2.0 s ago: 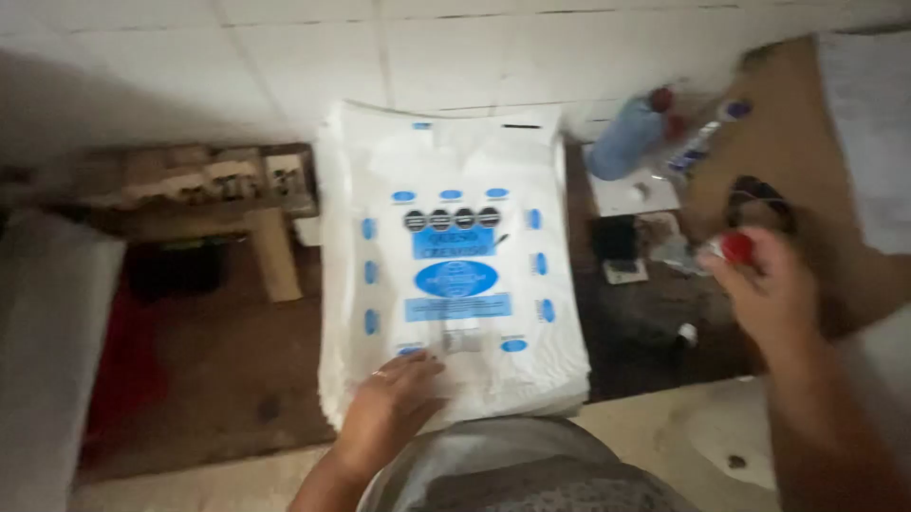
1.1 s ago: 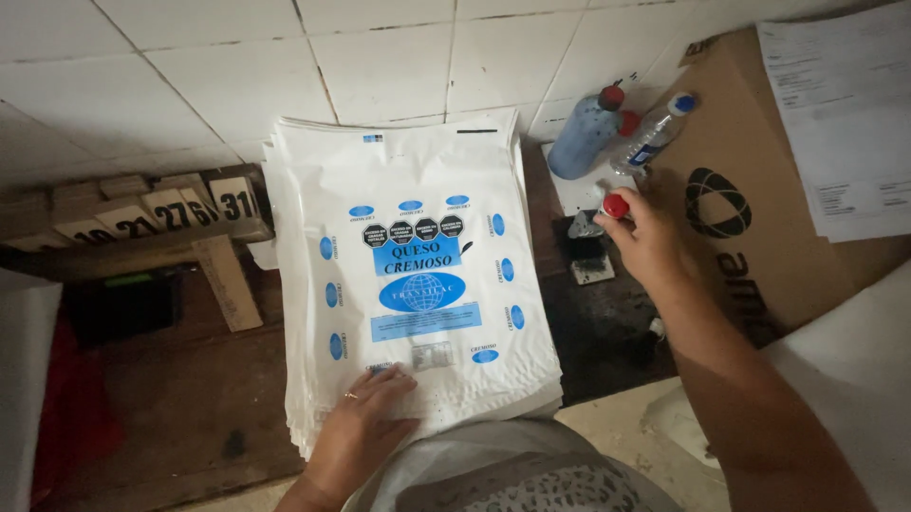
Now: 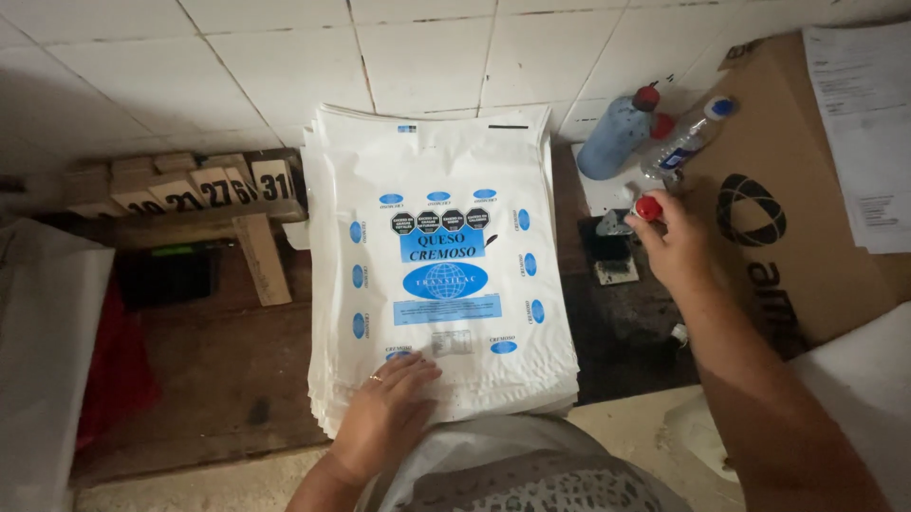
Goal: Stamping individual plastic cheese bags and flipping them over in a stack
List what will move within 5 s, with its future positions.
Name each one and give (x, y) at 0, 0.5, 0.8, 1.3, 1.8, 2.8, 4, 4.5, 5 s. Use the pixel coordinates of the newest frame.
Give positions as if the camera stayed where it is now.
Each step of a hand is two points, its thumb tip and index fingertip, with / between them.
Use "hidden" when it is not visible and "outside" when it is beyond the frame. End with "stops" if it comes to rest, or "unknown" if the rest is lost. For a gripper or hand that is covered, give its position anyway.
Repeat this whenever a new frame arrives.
red-handled date stamp: (631, 216) (628, 218) (626, 210) (495, 309) (507, 298) (630, 217) (628, 210) (520, 292) (488, 301)
left hand: (431, 403)/(436, 374) (454, 406)/(459, 374) (461, 405)/(484, 367) (460, 405)/(483, 359) (467, 390)/(477, 358) (465, 386)/(468, 367) (461, 391)/(476, 358) (464, 389)/(489, 353) (459, 388)/(471, 345)
right hand: (628, 221)/(645, 201) (626, 222)/(645, 199) (626, 212)/(646, 193) (488, 326)/(503, 294) (506, 314)/(517, 281) (632, 213)/(642, 193) (628, 210)/(648, 189) (518, 298)/(531, 268) (479, 308)/(488, 277)

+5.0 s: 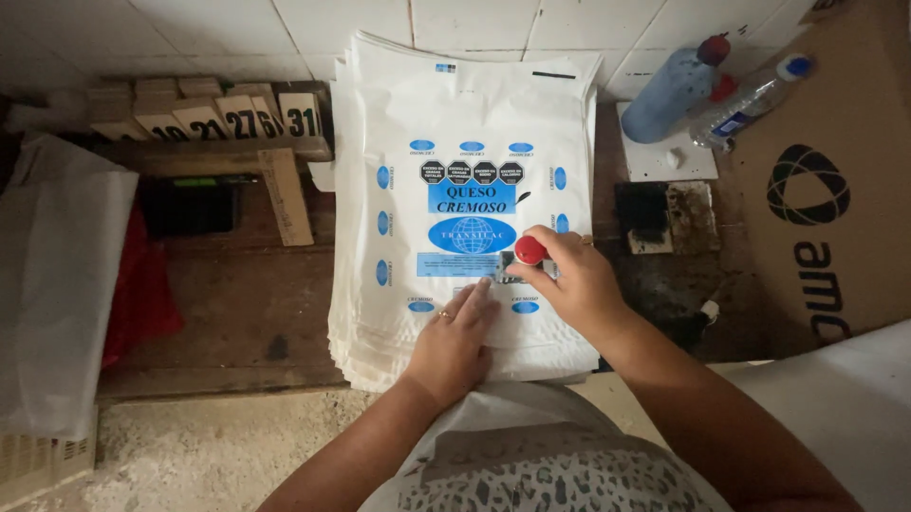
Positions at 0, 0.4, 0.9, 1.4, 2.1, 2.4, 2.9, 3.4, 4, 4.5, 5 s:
red-handled date stamp: (521, 259) (517, 259) (516, 269) (540, 249) (637, 258) (644, 267) (637, 295) (521, 270) (611, 261) (521, 277) (713, 183)
white printed cheese bag: hidden hidden hidden hidden hidden hidden hidden (483, 312) (493, 279) (496, 228) (511, 236)
left hand: (479, 346)/(495, 305) (480, 349)/(497, 302) (483, 348)/(495, 302) (485, 350)/(498, 307) outside/(535, 510) (455, 355)/(468, 318) (463, 311)/(457, 312) (444, 279)/(449, 271) (466, 307)/(469, 304) (438, 283)/(433, 277) (460, 346)/(462, 317)
right hand: (510, 266)/(523, 235) (507, 268)/(520, 237) (504, 278)/(518, 248) (527, 254)/(544, 223) (657, 261)/(673, 236) (668, 272)/(687, 245) (660, 305)/(680, 270) (510, 281)/(522, 252) (625, 265)/(647, 228) (513, 282)/(526, 254) (721, 187)/(744, 161)

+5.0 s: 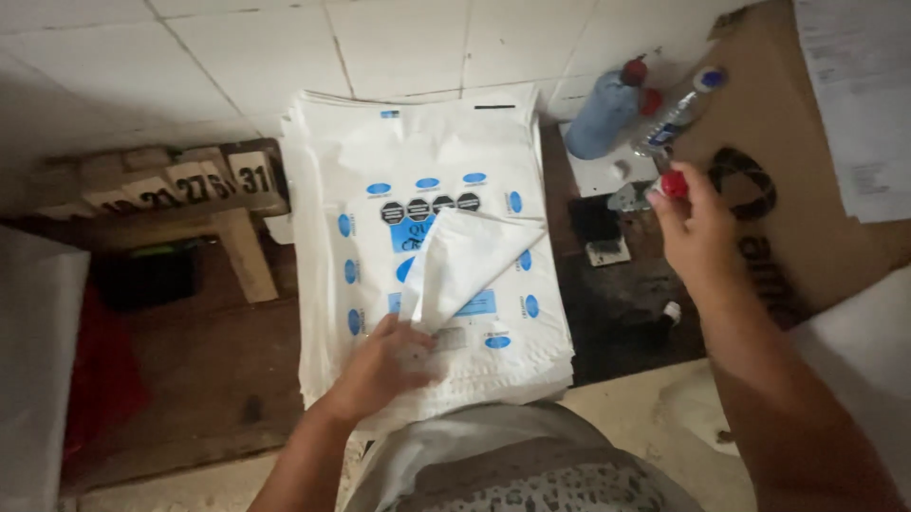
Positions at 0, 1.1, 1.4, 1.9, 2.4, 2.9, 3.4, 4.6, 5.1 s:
red-handled date stamp: (648, 193) (616, 197) (626, 252) (486, 313) (570, 294) (484, 322) (641, 198) (619, 183) (478, 298)
white printed cheese bag: (477, 324) (476, 319) (456, 254) (415, 211) (415, 211) hidden hidden hidden hidden
white printed cheese bag: hidden hidden (418, 307) (418, 307) (428, 293) (408, 206) (422, 212) hidden hidden
white printed cheese bag: hidden hidden hidden hidden hidden (435, 294) (440, 293) (429, 215) (423, 208)
left hand: (433, 380)/(432, 350) (427, 348)/(425, 346) (406, 268)/(409, 265) (400, 355)/(415, 320) (381, 339)/(386, 324) (376, 271)/(364, 234) (377, 375)/(386, 360) (336, 221)/(351, 215) (327, 247)/(325, 224)
right hand: (654, 197)/(671, 170) (618, 201)/(636, 173) (651, 244)/(665, 222) (478, 325)/(487, 292) (585, 300)/(601, 264) (474, 333)/(483, 303) (652, 194)/(675, 169) (621, 183)/(645, 158) (470, 312)/(479, 277)

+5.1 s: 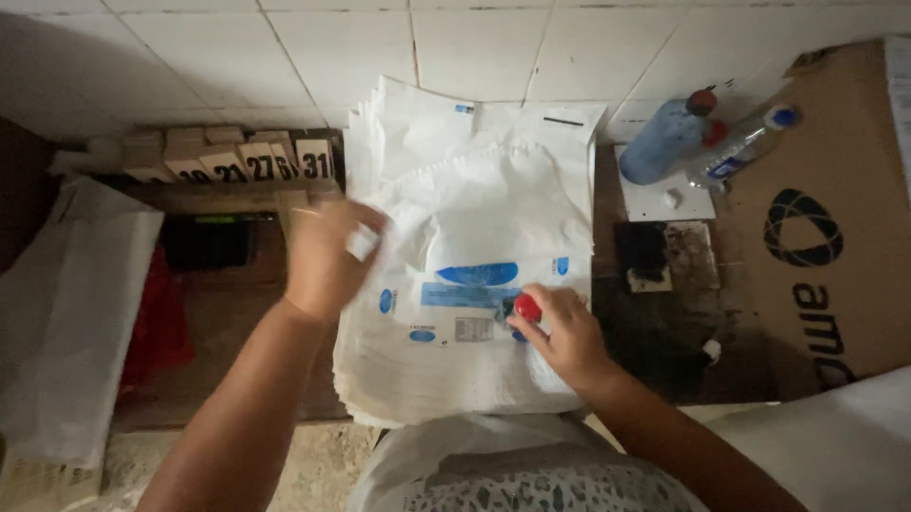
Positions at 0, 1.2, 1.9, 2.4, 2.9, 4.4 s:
red-handled date stamp: (518, 309) (533, 320) (520, 319) (702, 224) (663, 237) (585, 357)
white printed cheese bag: hidden (476, 297) (479, 229) (473, 230) hidden hidden
white printed cheese bag: hidden hidden (478, 304) (476, 305) (471, 226) (471, 226)
left hand: (381, 238)/(383, 217) (437, 367)/(446, 315) (441, 269)/(453, 252) (405, 337)/(413, 332) (358, 204)/(353, 198) (407, 300)/(418, 289)
right hand: (508, 320)/(521, 288) (529, 331)/(545, 298) (510, 327)/(523, 299) (710, 226)/(728, 203) (659, 237)/(683, 213) (602, 377)/(618, 338)

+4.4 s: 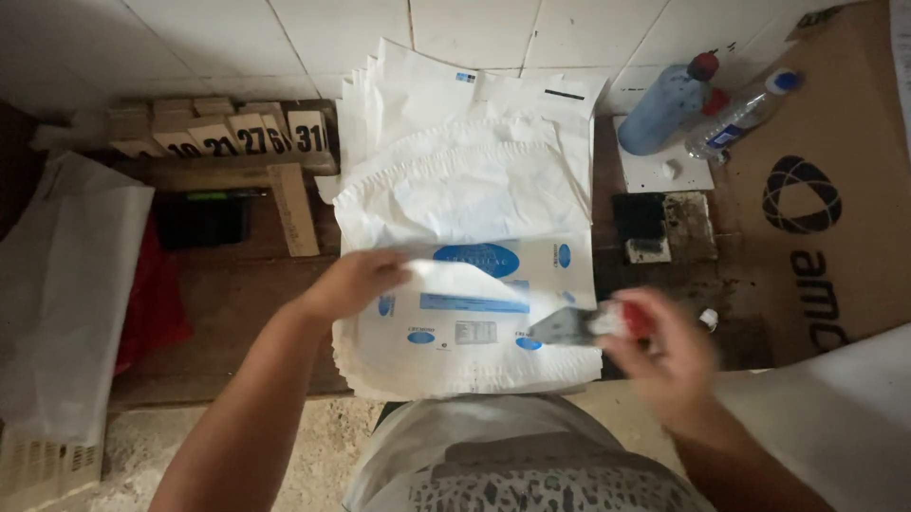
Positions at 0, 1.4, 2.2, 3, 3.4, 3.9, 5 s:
red-handled date stamp: (588, 323) (664, 196) (519, 321) (573, 346) (522, 322) (711, 203) (694, 227)
white printed cheese bag: (473, 282) (471, 204) hidden hidden hidden hidden hidden
white printed cheese bag: (470, 334) (478, 273) (477, 198) hidden hidden hidden hidden
white printed cheese bag: hidden (476, 343) (476, 343) (480, 240) (465, 205) stops
left hand: (407, 273)/(417, 263) (397, 283)/(396, 274) (407, 223)/(377, 175) (383, 249)/(392, 250) (414, 339)/(429, 305) (397, 377)/(426, 334) (425, 292)/(415, 298)
right hand: (604, 342)/(620, 303) (664, 202)/(687, 173) (510, 335)/(521, 301) (577, 361)/(593, 329) (516, 329)/(524, 301) (727, 208)/(750, 183) (730, 232)/(753, 198)

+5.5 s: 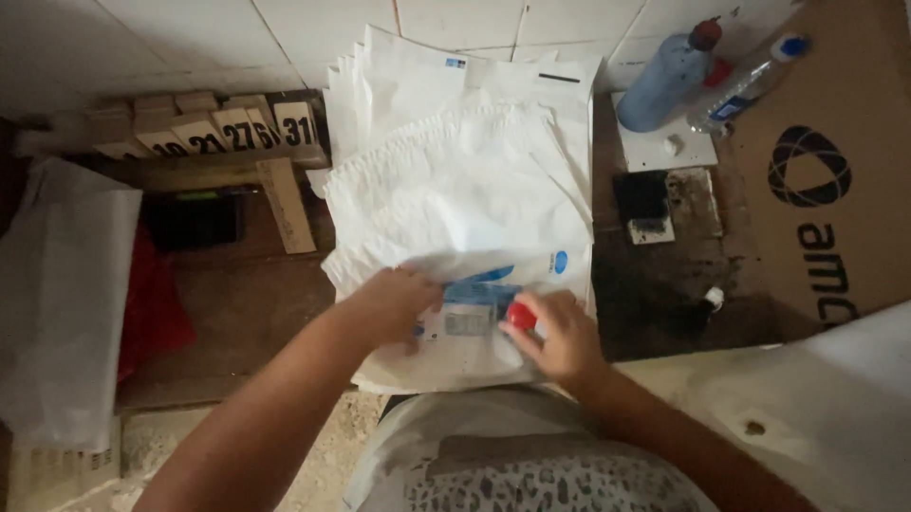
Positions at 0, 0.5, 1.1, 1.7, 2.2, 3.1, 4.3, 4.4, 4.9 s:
red-handled date stamp: (514, 314) (620, 322) (545, 289) (698, 185) (667, 173) (516, 299) (662, 193) (697, 171) (667, 177)
white printed cheese bag: (470, 306) (474, 296) (464, 201) (464, 201) (464, 201) hidden hidden hidden hidden
white printed cheese bag: hidden (461, 352) (461, 352) (461, 352) (486, 283) (465, 211) hidden hidden hidden
white printed cheese bag: hidden hidden hidden hidden hidden hidden (473, 292) (473, 292) (483, 245)
left hand: (411, 353)/(432, 311) (434, 298)/(433, 297) (423, 372)/(446, 335) (401, 386)/(435, 347) (389, 335)/(395, 331) (418, 349)/(435, 317) (419, 356)/(433, 324) (427, 341)/(436, 323) (418, 247)/(420, 260)
right hand: (505, 327)/(515, 296) (638, 334)/(662, 296) (545, 292)/(558, 260) (705, 186)/(725, 159) (663, 176)/(682, 149) (506, 307)/(516, 276) (659, 203)/(691, 171) (698, 172)/(730, 143) (663, 178)/(682, 154)

